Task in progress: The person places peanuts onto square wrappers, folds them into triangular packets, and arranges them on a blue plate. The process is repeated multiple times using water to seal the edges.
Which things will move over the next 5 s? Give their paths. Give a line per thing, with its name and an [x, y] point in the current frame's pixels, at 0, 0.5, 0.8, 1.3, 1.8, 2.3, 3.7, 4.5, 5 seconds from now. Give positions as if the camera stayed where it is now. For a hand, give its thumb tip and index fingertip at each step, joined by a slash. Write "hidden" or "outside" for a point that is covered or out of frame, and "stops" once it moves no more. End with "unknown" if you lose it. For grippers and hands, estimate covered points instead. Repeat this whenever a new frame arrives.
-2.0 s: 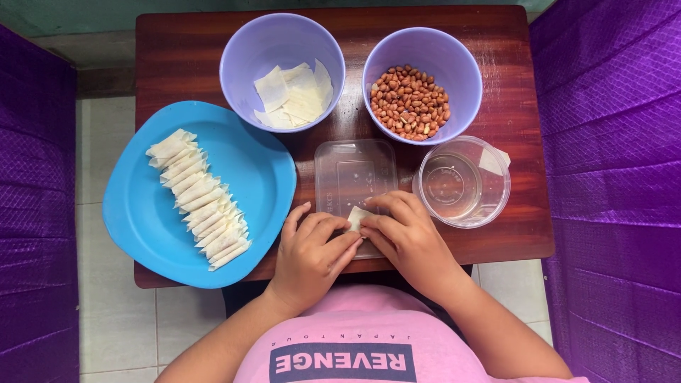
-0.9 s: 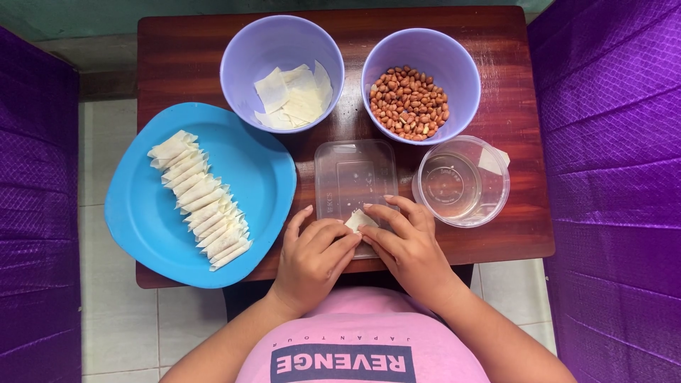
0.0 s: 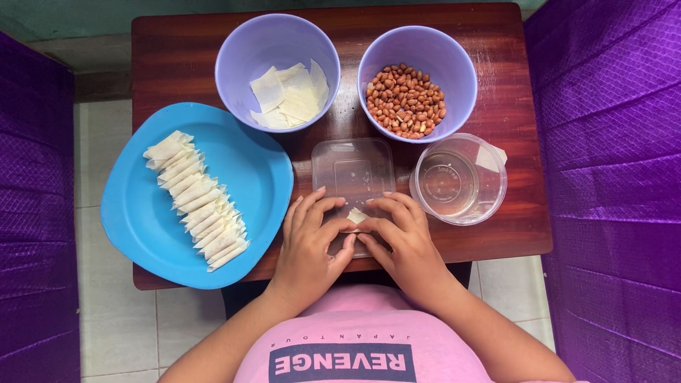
right hand: [361, 233]/[361, 226] [361, 229]/[363, 225] [362, 227]/[359, 219] [360, 223]/[359, 219] [394, 241]/[398, 225] [429, 219]/[436, 214] [441, 224]/[450, 198] [439, 223]/[441, 219] [425, 221]/[437, 208]

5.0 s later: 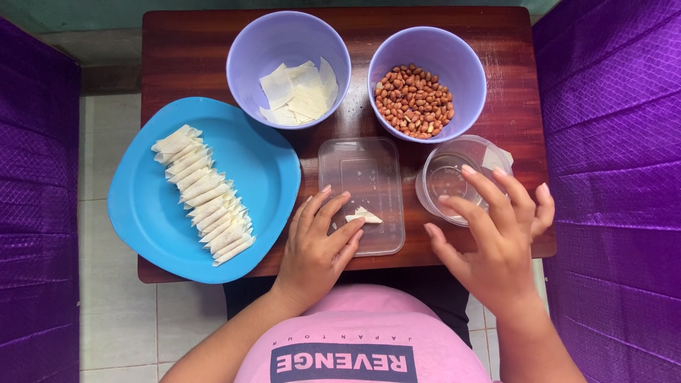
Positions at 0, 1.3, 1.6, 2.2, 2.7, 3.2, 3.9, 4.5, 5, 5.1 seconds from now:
white wrapper rolled into a packet: [364, 217] [362, 218] [362, 217] [361, 217] [362, 213] [361, 213] [360, 212] [361, 228] [361, 242] [362, 241]
left hand: [357, 232]/[362, 222] [358, 229]/[357, 218] [358, 227]/[357, 217] [356, 219]/[355, 216] [357, 216]/[357, 211] [357, 217]/[357, 211] [357, 217]/[357, 209] [371, 236]/[374, 228] [373, 249]/[375, 235] [375, 249]/[375, 231]
right hand: [432, 220]/[445, 208] [368, 223]/[369, 217] [370, 222]/[368, 215] [368, 220]/[367, 214] [367, 215]/[365, 208] [368, 216]/[364, 209] [367, 215]/[367, 207] [376, 231]/[370, 228] [380, 246]/[372, 238] [380, 246]/[374, 239]

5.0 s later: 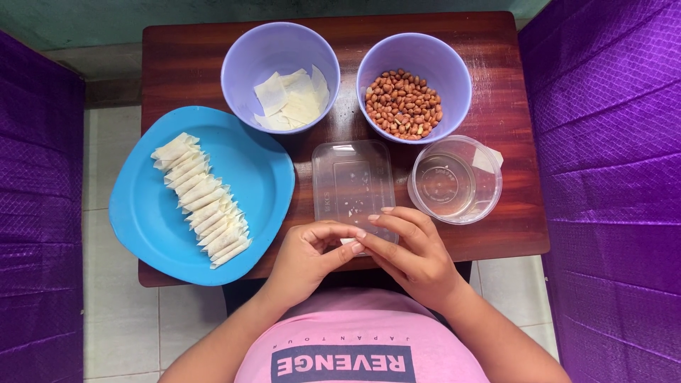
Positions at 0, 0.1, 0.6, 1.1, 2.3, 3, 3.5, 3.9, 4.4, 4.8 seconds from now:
white wrapper rolled into a packet: [351, 242] [352, 240] [350, 242] [306, 257] [192, 249] [197, 247] [201, 242] [195, 232] hidden hidden
left hand: [362, 248]/[364, 234] [364, 248]/[365, 230] [360, 253]/[358, 227] [306, 264]/[305, 250] [192, 250]/[188, 241] [193, 250]/[189, 237] [196, 251]/[195, 247] [185, 243]/[183, 235] [256, 102]/[261, 92] [267, 94]/[273, 110]
right hand: [369, 245]/[361, 236] [369, 244]/[363, 237] [363, 245]/[359, 240] [317, 259]/[310, 249] [199, 250]/[202, 245] [206, 250]/[200, 244] [206, 249]/[205, 246] [209, 230]/[200, 222] [299, 89]/[292, 90] [312, 106]/[303, 117]

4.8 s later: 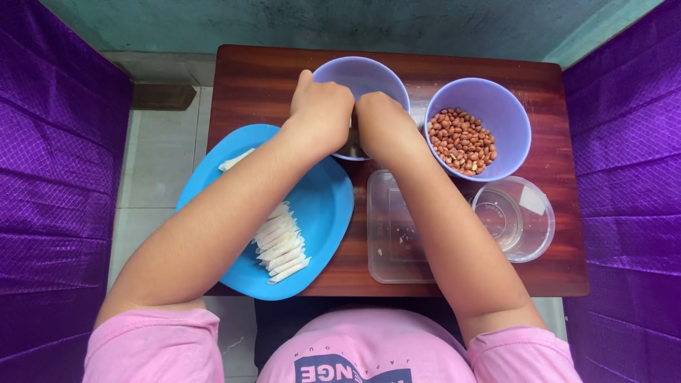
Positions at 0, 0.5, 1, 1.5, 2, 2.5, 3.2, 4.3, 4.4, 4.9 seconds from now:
square white wrapper: [350, 114] [362, 110] [356, 114] [360, 112] [363, 120] [357, 118] [408, 239] [408, 228] [408, 231] [406, 234]
left hand: [333, 116]/[336, 131] [343, 115]/[340, 121] [333, 96]/[336, 110] [338, 100]/[346, 92] [357, 111]/[367, 101] [351, 109]/[352, 112] [399, 234]/[403, 229] [395, 279]/[401, 237] [395, 278]/[400, 240] [394, 275]/[400, 244]
right hand: [377, 131]/[367, 140] [377, 117]/[363, 85] [387, 114]/[367, 89] [370, 115]/[363, 96] [373, 113]/[363, 97] [367, 113]/[364, 111] [424, 225]/[419, 215] [413, 253]/[412, 236] [413, 258]/[411, 241] [413, 266]/[411, 249]

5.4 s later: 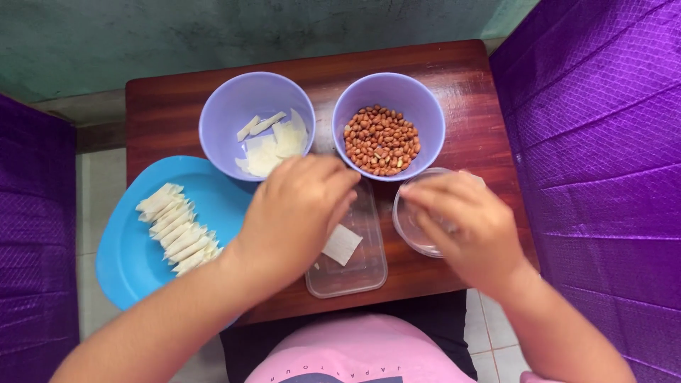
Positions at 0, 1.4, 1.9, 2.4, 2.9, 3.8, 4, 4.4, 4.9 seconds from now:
pinch of peanuts: hidden hidden hidden hidden [361, 228] [334, 249] [334, 251] [336, 254] hidden
left hand: [350, 196]/[353, 183] [350, 116]/[357, 121] [355, 130]/[360, 132] [358, 130]/[362, 128] [358, 245]/[355, 245] [337, 257]/[333, 240] [335, 258]/[332, 244] [339, 260]/[337, 250] [332, 254]/[335, 244]
right hand: [415, 207]/[404, 193] [402, 126]/[390, 120] [386, 135]/[384, 132] [392, 132]/[389, 129] [370, 244]/[368, 231] [342, 250]/[338, 245] [342, 251]/[337, 245] [343, 250]/[339, 246] [341, 261]/[337, 249]

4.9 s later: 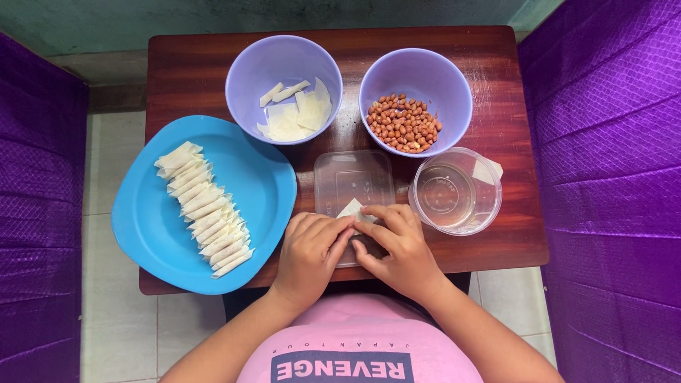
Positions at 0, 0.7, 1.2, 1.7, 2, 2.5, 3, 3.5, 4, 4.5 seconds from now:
left hand: [349, 231]/[353, 221] [347, 230]/[353, 216] [350, 237]/[352, 239] [349, 234]/[350, 230] [349, 233]/[350, 229] [349, 234]/[349, 222] [348, 235]/[349, 227] [352, 235]/[348, 233] [349, 236]/[347, 231] [347, 233]/[345, 228]

